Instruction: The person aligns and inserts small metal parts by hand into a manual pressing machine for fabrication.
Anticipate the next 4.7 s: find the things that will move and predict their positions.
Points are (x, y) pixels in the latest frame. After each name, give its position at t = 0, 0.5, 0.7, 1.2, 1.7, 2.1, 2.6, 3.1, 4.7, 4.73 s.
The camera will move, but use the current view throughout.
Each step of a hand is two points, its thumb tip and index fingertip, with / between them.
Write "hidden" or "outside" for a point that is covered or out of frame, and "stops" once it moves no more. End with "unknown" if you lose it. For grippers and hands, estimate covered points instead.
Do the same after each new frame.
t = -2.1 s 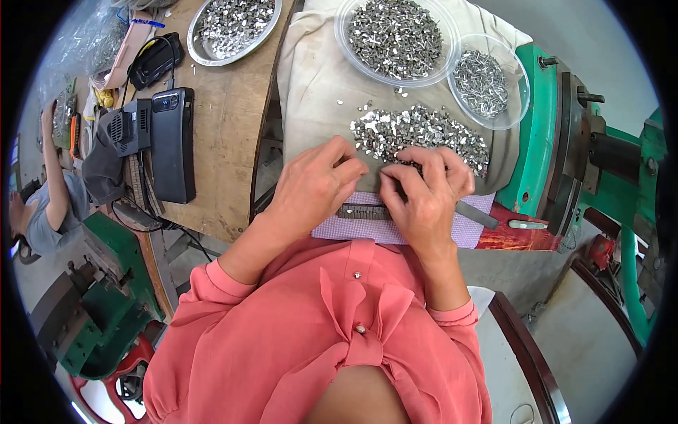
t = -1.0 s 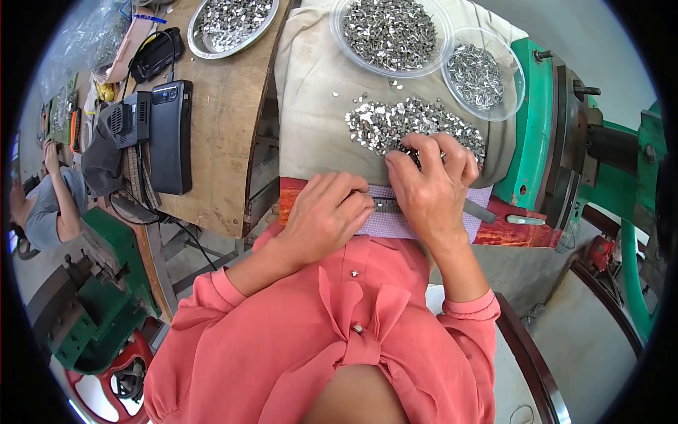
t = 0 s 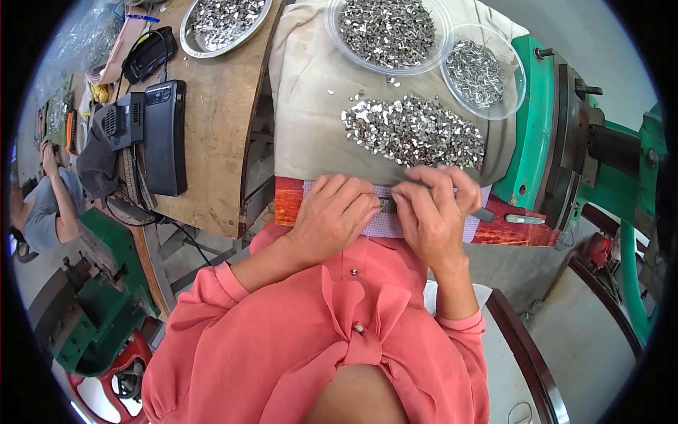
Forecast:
metal link watch band: (386, 205) (383, 205) (379, 205) (383, 205) (381, 204) (381, 204) (376, 205) (384, 204) (373, 211) (373, 211)
left hand: (371, 212)/(371, 204) (371, 217)/(370, 195) (369, 219)/(369, 195) (367, 215)/(367, 201) (363, 213)/(362, 200) (363, 213)/(364, 199) (356, 216)/(357, 199) (366, 211)/(364, 200) (362, 169)/(362, 156) (363, 164)/(362, 151)
right hand: (398, 196)/(400, 191) (404, 192)/(405, 181) (401, 178)/(399, 170) (407, 186)/(408, 178) (396, 184)/(397, 177) (399, 186)/(401, 178) (400, 189)/(403, 182) (399, 185)/(400, 178) (395, 172)/(399, 168) (395, 172)/(399, 167)

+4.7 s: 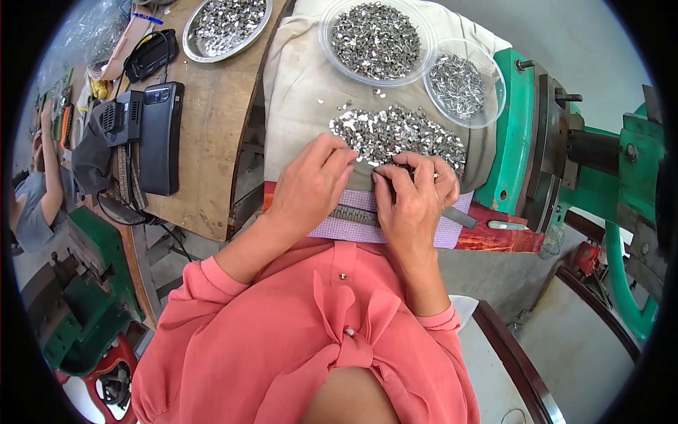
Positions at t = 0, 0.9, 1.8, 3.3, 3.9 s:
metal link watch band: (357, 215) (357, 215) (357, 215) (356, 215) (383, 221)
left hand: (349, 171)/(349, 158) (342, 188)/(340, 181) (350, 186)/(356, 178) (339, 202)/(337, 195) (369, 226)/(369, 219)
right hand: (380, 179)/(384, 175) (392, 194)/(394, 187) (387, 183)/(388, 178) (375, 228)/(377, 223) (393, 230)/(395, 222)

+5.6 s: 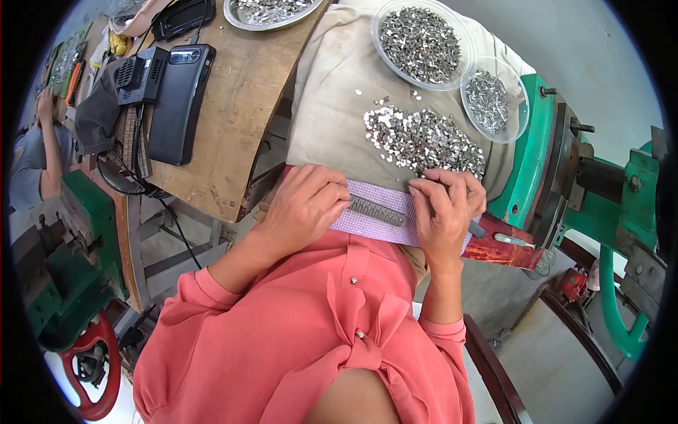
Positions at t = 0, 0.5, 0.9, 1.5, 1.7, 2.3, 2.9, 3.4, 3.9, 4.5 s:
metal link watch band: (374, 210) (369, 207) (367, 207) (369, 207) (372, 210) (385, 194) (380, 193) (389, 192) hidden hidden
left hand: (340, 205)/(338, 198) (342, 213)/(342, 192) (340, 212)/(342, 192) (335, 206)/(333, 195) (335, 208)/(332, 194) (349, 197)/(353, 178) (353, 198)/(354, 176) (355, 194)/(362, 173) (419, 235)/(431, 200) (486, 286)/(483, 276)
right hand: (413, 188)/(415, 184) (408, 188)/(412, 184) (398, 225)/(402, 221) (396, 230)/(402, 218) (395, 232)/(404, 214) (410, 217)/(420, 203) (412, 211)/(417, 205) (484, 130)/(491, 122) (471, 91)/(475, 87) (474, 90)/(479, 85)

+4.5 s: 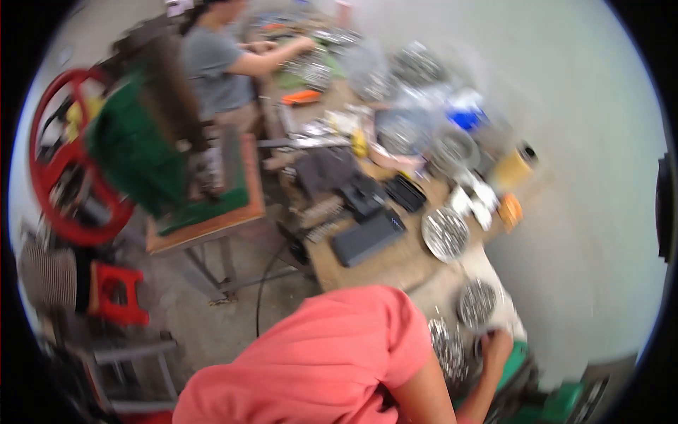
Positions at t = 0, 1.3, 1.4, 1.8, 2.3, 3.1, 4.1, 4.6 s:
metal link watch band: hidden (425, 365) (425, 365) (425, 365) (425, 365) (425, 365) (411, 358) (409, 354)
left hand: outside (484, 347)/(491, 343) (484, 349)/(492, 345) (490, 349)/(489, 347) (494, 353)/(493, 352) (482, 353)/(484, 352) (385, 356)/(398, 348) (383, 351)/(394, 342)
right hand: (483, 338)/(488, 336) (485, 350)/(484, 349) (486, 350)/(486, 349) (491, 352)/(489, 348) (496, 358)/(493, 354) (490, 354)/(486, 353) (415, 365)/(420, 363) (415, 363)/(421, 360)

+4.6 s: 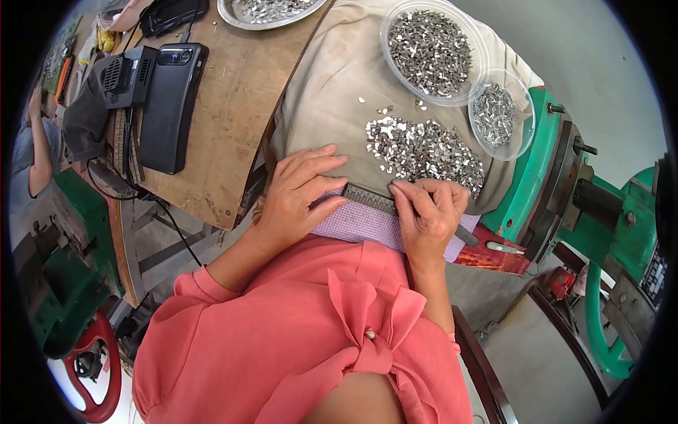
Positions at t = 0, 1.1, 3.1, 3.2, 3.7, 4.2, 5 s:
metal link watch band: (370, 198) (350, 192) (359, 194) (357, 194) (355, 192) (359, 194) (364, 197)
right hand: (395, 190)/(400, 185) (360, 191)/(365, 183) (376, 198)/(381, 192) (373, 196)/(379, 190) (370, 196)/(375, 188) (379, 198)/(383, 192) (390, 201)/(393, 195)

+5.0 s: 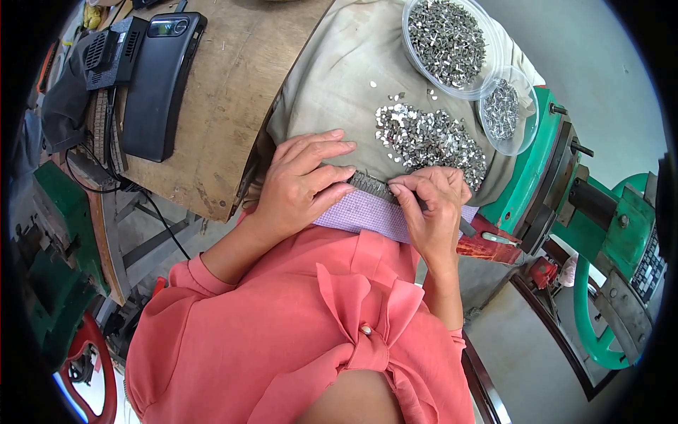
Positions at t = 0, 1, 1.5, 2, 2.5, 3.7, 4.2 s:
metal link watch band: (371, 185) (369, 186) (371, 186) (371, 187) (368, 186) (363, 184) (356, 181)
right hand: (393, 189)/(397, 184) (392, 194)/(398, 186) (400, 197)/(402, 188) (400, 196)/(404, 189) (395, 192)/(399, 182) (381, 188)/(386, 180) (367, 181)/(374, 173)

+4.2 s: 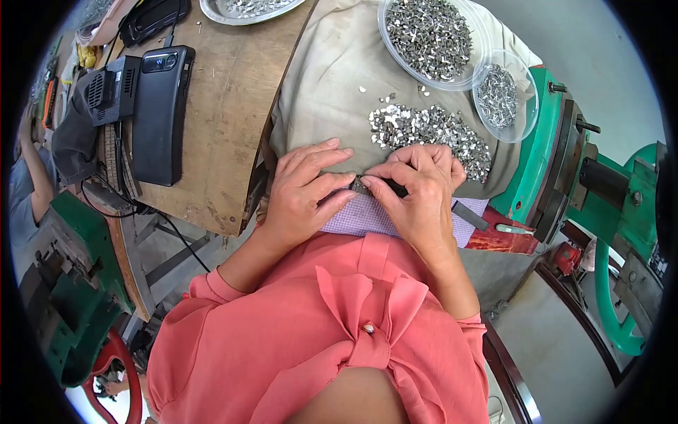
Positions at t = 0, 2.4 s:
metal link watch band: (360, 185) (374, 190)
left hand: (349, 196)/(347, 182) (335, 195)/(338, 176)
right hand: (370, 185)/(376, 176) (407, 199)/(413, 192)

